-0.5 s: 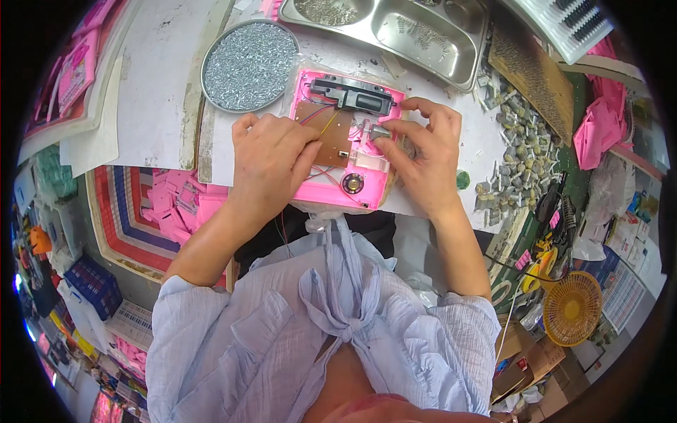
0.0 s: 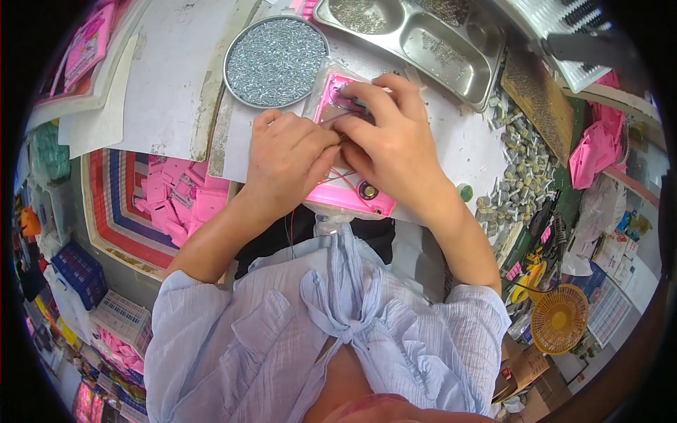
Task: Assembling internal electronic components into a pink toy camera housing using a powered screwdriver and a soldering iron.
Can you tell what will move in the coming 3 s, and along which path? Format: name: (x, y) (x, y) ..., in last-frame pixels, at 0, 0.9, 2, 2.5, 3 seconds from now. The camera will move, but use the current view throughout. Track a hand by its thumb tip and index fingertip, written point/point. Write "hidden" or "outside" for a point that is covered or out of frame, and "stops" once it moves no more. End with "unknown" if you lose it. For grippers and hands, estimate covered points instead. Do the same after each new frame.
thin yellow wire: (343, 123) (333, 111) (394, 141) (382, 135) hidden
left hand: (330, 149)/(333, 140) (320, 122)/(317, 112) (392, 142)/(404, 129) (371, 136)/(373, 132) (370, 134)/(373, 132)
right hand: (349, 142)/(350, 127) (352, 116)/(350, 108) (398, 156)/(407, 148) (405, 153)/(409, 142) (462, 185)/(472, 169)

